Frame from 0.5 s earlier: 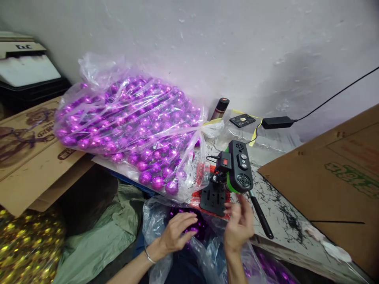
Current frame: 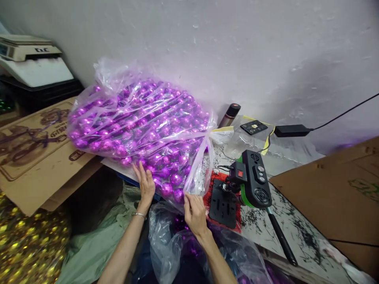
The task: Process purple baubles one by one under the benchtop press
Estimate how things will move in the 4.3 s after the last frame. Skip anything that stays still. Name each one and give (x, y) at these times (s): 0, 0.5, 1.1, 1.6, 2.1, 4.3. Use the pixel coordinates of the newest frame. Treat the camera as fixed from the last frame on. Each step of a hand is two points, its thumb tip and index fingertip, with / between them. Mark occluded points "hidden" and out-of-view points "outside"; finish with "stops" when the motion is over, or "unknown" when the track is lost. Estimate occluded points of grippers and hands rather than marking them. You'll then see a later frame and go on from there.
large clear bag of purple baubles: (142, 133) (144, 121) (148, 123) (150, 126) (162, 128) (162, 128)
left hand: (148, 170)/(139, 161) (162, 155)/(156, 148) (160, 162)/(152, 155) (189, 180)/(192, 174) (212, 179)/(210, 171) (222, 205)/(214, 190)
right hand: (187, 199)/(181, 195) (185, 207)/(180, 196) (183, 204)/(179, 194) (189, 211)/(189, 199) (193, 214)/(191, 202) unknown

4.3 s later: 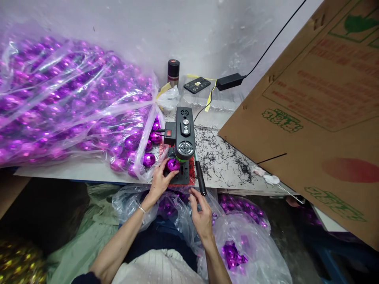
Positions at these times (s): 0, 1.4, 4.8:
purple faceted bauble: (173, 165) (181, 168) hidden
black press lever: (201, 179) (196, 186) (201, 178)
left hand: (178, 169)/(171, 158) (185, 173)/(180, 161) (170, 225)/(167, 216)

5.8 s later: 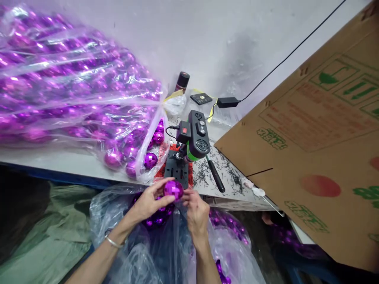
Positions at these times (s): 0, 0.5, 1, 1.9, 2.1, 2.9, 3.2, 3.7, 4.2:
purple faceted bauble: (174, 190) (174, 163) stops
left hand: (174, 195)/(174, 177) (178, 167)/(174, 155) stops

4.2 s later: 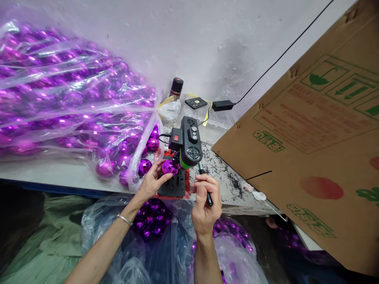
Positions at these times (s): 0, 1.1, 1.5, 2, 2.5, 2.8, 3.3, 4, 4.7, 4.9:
purple faceted bauble: (170, 167) (170, 166) (170, 168) (170, 168) (170, 168) (170, 168) (171, 167) (171, 166) (158, 172) (157, 172)
left hand: (172, 173)/(168, 160) (173, 172)/(168, 160) (172, 173)/(168, 161) (172, 173)/(168, 161) (173, 172)/(168, 160) (173, 173)/(168, 161) (173, 173)/(169, 161) (173, 172)/(169, 159) (153, 171)/(158, 165) (153, 172)/(157, 166)

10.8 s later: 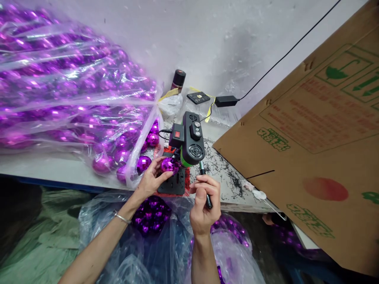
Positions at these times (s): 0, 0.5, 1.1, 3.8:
purple faceted bauble: (169, 166) (170, 165) (158, 190) hidden
black press lever: (206, 191) (206, 191) (207, 191) (214, 184)
left hand: (173, 171)/(167, 158) (173, 171)/(167, 158) (158, 198)/(158, 180) (133, 170)/(136, 161)
right hand: (199, 188)/(191, 189) (199, 188)/(192, 189) (200, 188)/(191, 188) (217, 274)/(218, 283)

